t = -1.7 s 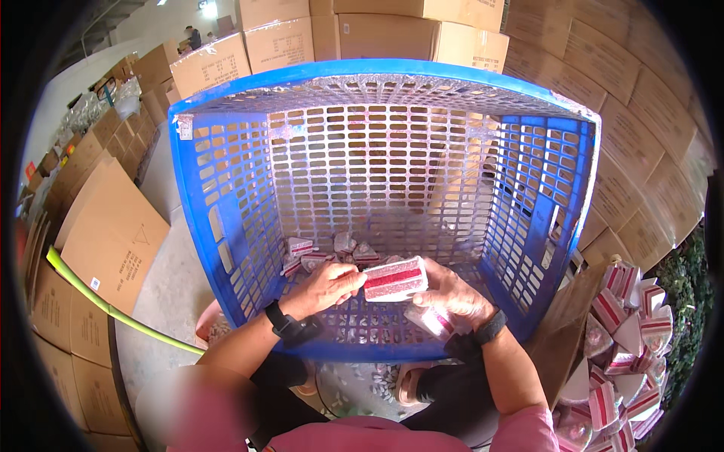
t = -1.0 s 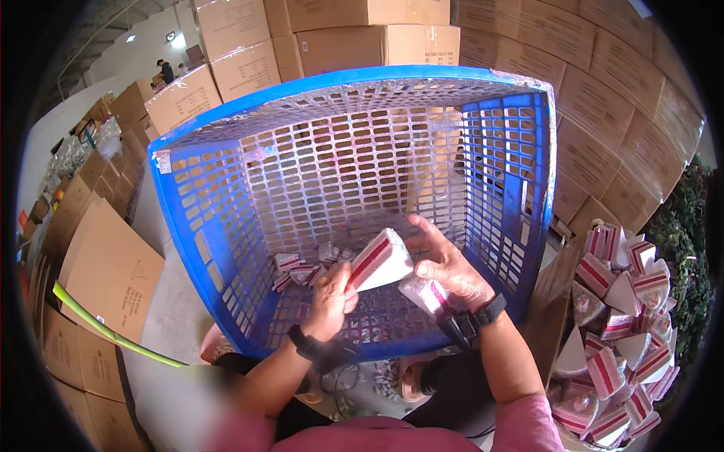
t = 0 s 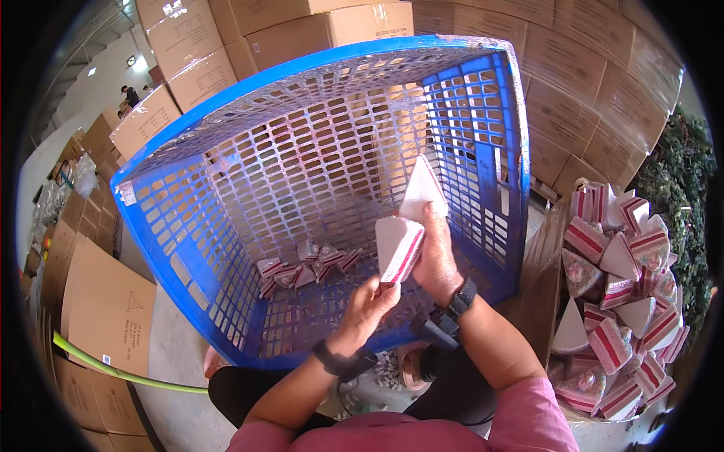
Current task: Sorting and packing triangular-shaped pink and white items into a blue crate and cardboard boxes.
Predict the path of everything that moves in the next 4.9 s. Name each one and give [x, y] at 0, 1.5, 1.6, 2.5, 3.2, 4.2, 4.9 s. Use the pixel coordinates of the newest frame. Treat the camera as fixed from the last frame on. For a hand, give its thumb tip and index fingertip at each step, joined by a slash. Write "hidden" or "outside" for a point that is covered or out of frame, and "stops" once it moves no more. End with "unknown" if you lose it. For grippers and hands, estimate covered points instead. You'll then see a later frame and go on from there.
pink and white cake slice: [422, 192] [654, 250] [654, 250] hidden hidden hidden hidden
pink and white cake slice: [397, 247] [662, 275] [662, 274] hidden hidden hidden hidden
pink and white cake slice: [348, 261] [348, 261] [348, 261] [348, 261] [347, 262] [388, 266] [375, 264]
left hand: [396, 288]/[397, 291] [355, 323]/[352, 321] [354, 324]/[351, 322] [343, 324]/[343, 325] [349, 320]/[349, 324] [355, 311]/[356, 314] [354, 313]/[356, 315]
right hand: [428, 205]/[414, 197] [659, 262]/[666, 228] [658, 264]/[663, 231] [402, 196]/[390, 176] [336, 260]/[338, 244] [376, 250]/[374, 246] [365, 262]/[358, 253]

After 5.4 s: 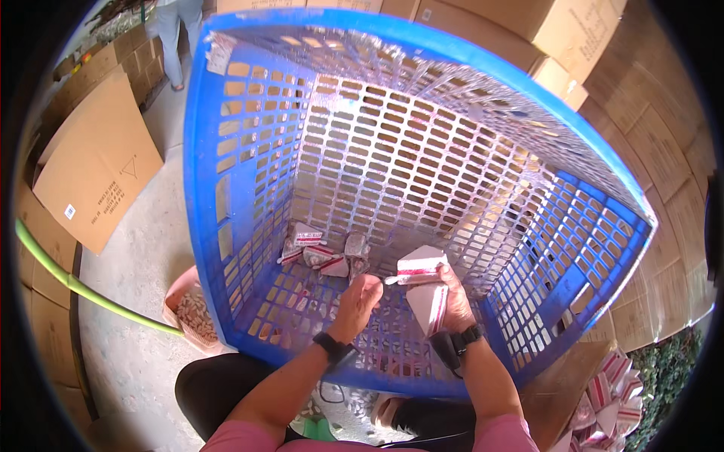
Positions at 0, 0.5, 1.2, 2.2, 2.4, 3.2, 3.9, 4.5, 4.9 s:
pink and white cake slice: [428, 306] [445, 356] [626, 354] hidden hidden hidden hidden hidden hidden
pink and white cake slice: [421, 266] [432, 303] [670, 311] hidden hidden hidden hidden hidden hidden
pink and white cake slice: [356, 245] [356, 245] [356, 245] [356, 245] [356, 245] [352, 248] [358, 265] [364, 281] [359, 300]
pink and white cake slice: [358, 267] [358, 267] [358, 267] [358, 267] [358, 267] [358, 267] [355, 275] [388, 298] [389, 338]
left hand: [378, 286]/[379, 287] [393, 334]/[392, 323] [414, 369]/[429, 357] [359, 331]/[355, 327] [387, 334]/[383, 330] [356, 385]/[355, 377] [360, 401]/[358, 393] [352, 374]/[354, 365] [359, 307]/[354, 285]
right hand: [442, 268]/[428, 258] [464, 308]/[446, 284] [658, 308]/[660, 264] [658, 385]/[663, 373] [673, 337]/[678, 318] [349, 262]/[350, 237] [371, 269]/[365, 265] [371, 289]/[366, 270] [366, 314]/[362, 291]

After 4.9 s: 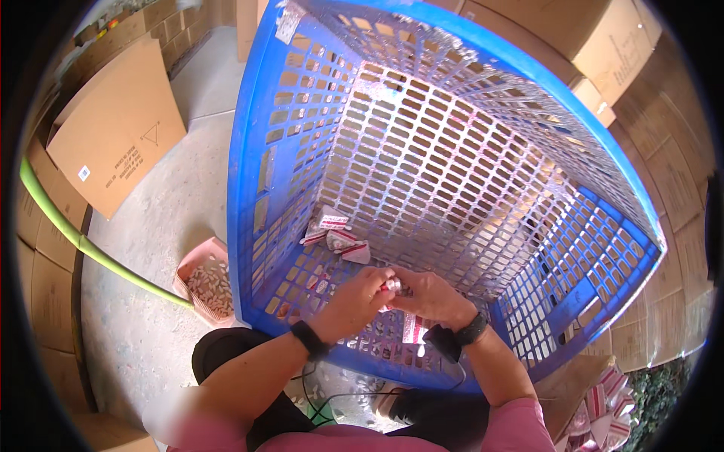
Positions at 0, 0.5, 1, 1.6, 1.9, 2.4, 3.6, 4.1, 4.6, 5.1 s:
pink and white cake slice: [390, 287] [419, 302] [420, 319] [478, 271] [496, 260] [450, 256] [619, 440] hidden hidden hidden
pink and white cake slice: [415, 328] [430, 353] [437, 367] [459, 327] [457, 304] [441, 313] outside hidden hidden hidden
left hand: [389, 294]/[386, 272] [402, 284]/[402, 283] [410, 296]/[390, 301] [399, 289]/[403, 304] [425, 320]/[420, 334] [417, 338]/[411, 339] [369, 337]/[369, 328] [386, 346]/[379, 343] [374, 369]/[373, 364] [355, 377]/[355, 364]
right hand: [394, 302]/[392, 279] [431, 320]/[425, 280] [429, 344]/[420, 296] [473, 296]/[463, 267] [474, 276]/[490, 254] [448, 274]/[435, 260] [609, 447]/[629, 431] [645, 416]/[660, 399] [453, 269]/[456, 248] [357, 265]/[361, 244]

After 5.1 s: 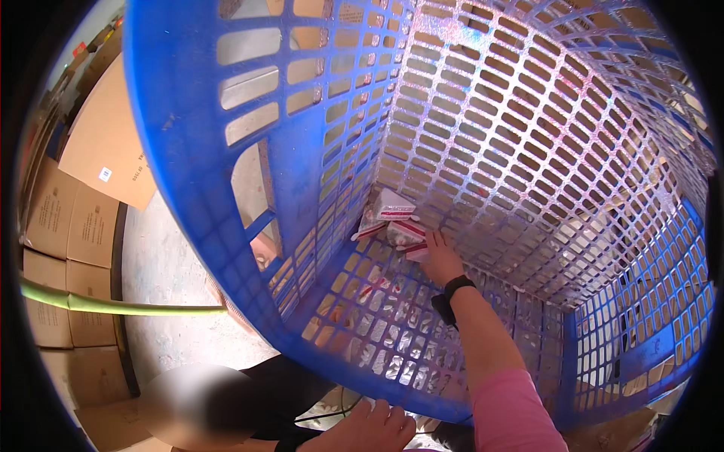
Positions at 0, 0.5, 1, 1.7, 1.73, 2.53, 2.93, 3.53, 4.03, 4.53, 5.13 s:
pink and white cake slice: [416, 251] [413, 246] [414, 243] [417, 237] [416, 237] [428, 303] [450, 355] outside [539, 378] [526, 359] outside
pink and white cake slice: [395, 206] [395, 206] [385, 210] [442, 232] [444, 233] [403, 267] [482, 387] [508, 434] [599, 334] [592, 315] [601, 444]
left hand: [399, 442]/[402, 424] outside/[400, 440] outside/[398, 435] outside/[401, 441] outside/[402, 442] [405, 424]/[410, 405] [444, 391]/[426, 377] [484, 436]/[451, 448] [504, 403]/[499, 400] [510, 416]/[487, 423] [480, 417]/[467, 421]
right hand: [428, 261]/[435, 234] [411, 250]/[413, 235] [394, 236]/[391, 222] [444, 217]/[433, 208] [451, 216]/[438, 210] [411, 288]/[414, 251] [491, 389]/[518, 355] outside/[538, 401] [599, 362]/[593, 334] [590, 336]/[573, 322] outside/[638, 427]

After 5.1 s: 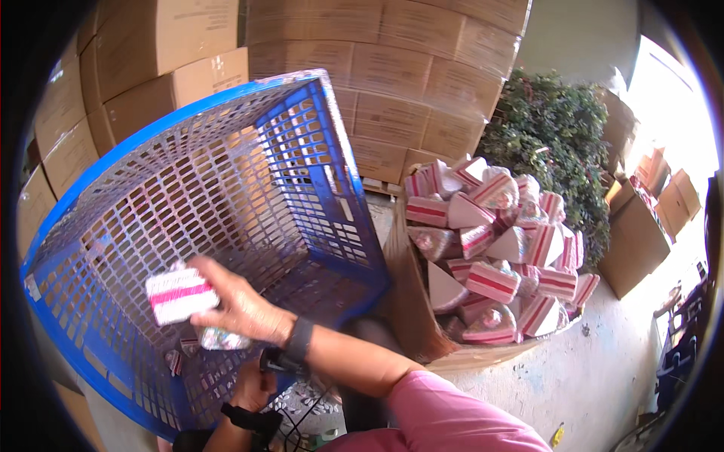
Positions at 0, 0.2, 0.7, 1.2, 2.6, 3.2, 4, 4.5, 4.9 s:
pink and white cake slice: [224, 336] [323, 262] [528, 211] [530, 215] hidden hidden hidden hidden hidden
pink and white cake slice: [181, 295] [294, 188] [529, 187] stops
pink and white cake slice: [190, 345] [190, 345] [190, 345] [190, 345] [191, 352] hidden hidden [209, 374] hidden
pink and white cake slice: [173, 362] [173, 362] [173, 362] [173, 362] [173, 362] [173, 362] [177, 379] [172, 368] [210, 360]
left hand: [270, 362]/[270, 372] [243, 364]/[241, 361] [256, 374]/[253, 372] [259, 374]/[256, 371] [233, 415]/[228, 403] [233, 431]/[229, 418] [232, 431]/[229, 416] [233, 420]/[229, 406] [248, 411]/[241, 403]
right hand: [198, 321]/[191, 263] [307, 223]/[320, 162] [526, 194]/[533, 166] [548, 207]/[552, 194] [195, 353]/[187, 341] [185, 375]/[169, 362] [188, 383]/[174, 366] [183, 372]/[176, 357] [220, 362]/[218, 348]

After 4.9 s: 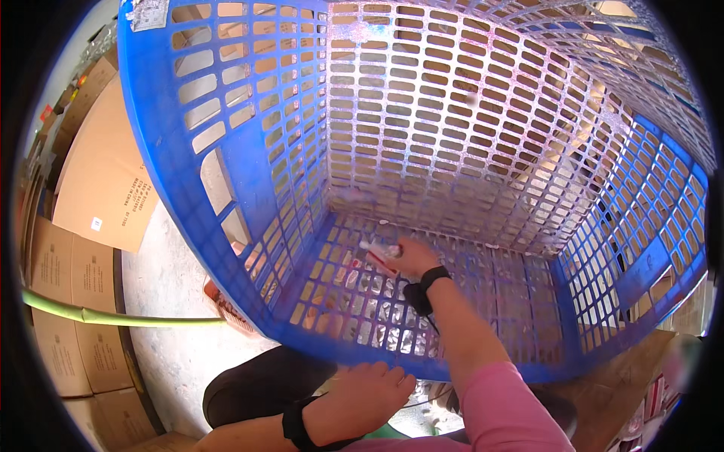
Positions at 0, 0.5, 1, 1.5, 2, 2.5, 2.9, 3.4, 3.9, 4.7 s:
pink and white cake slice: hidden hidden hidden [493, 416] [530, 374] [511, 355] [507, 324] hidden hidden hidden
pink and white cake slice: [382, 257] [400, 283] [409, 338] [469, 396] [572, 296] [555, 279] [570, 276] hidden hidden hidden
left hand: [395, 397]/[398, 385] [383, 363]/[385, 352] [391, 334]/[376, 330] [460, 387]/[425, 385] [451, 328]/[457, 333] [468, 326]/[444, 343] [456, 283]/[453, 296] [413, 282]/[408, 270] [418, 304]/[417, 293] [422, 323]/[422, 308]
right hand: [389, 266]/[397, 247] [399, 298]/[412, 278] [406, 346]/[416, 311] [467, 407]/[464, 349] [573, 314]/[534, 294] [549, 302]/[519, 285] [555, 298]/[548, 257] unknown

